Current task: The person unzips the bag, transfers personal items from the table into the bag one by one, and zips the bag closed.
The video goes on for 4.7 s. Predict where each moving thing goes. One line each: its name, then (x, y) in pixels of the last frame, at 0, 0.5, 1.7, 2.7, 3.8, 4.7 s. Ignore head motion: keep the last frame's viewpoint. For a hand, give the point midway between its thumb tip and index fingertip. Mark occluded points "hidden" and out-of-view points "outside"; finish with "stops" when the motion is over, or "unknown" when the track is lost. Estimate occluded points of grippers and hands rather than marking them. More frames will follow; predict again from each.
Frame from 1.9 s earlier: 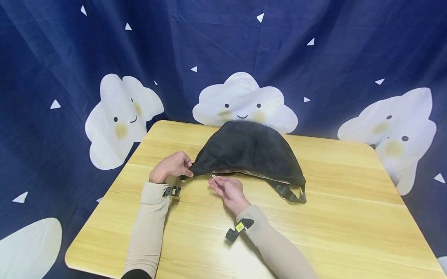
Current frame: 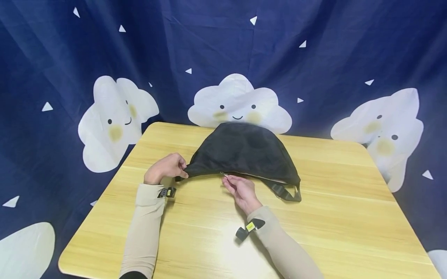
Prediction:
right hand: (225, 178) (229, 177) (241, 177) (248, 178) (250, 178) (254, 179)

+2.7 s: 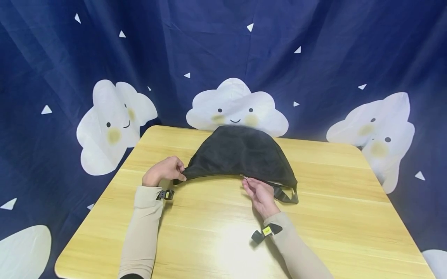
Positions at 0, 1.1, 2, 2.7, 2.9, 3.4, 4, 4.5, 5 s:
right hand: (246, 180) (248, 181) (252, 181) (256, 183) (257, 183) (262, 185) (272, 186) (280, 187) (284, 189)

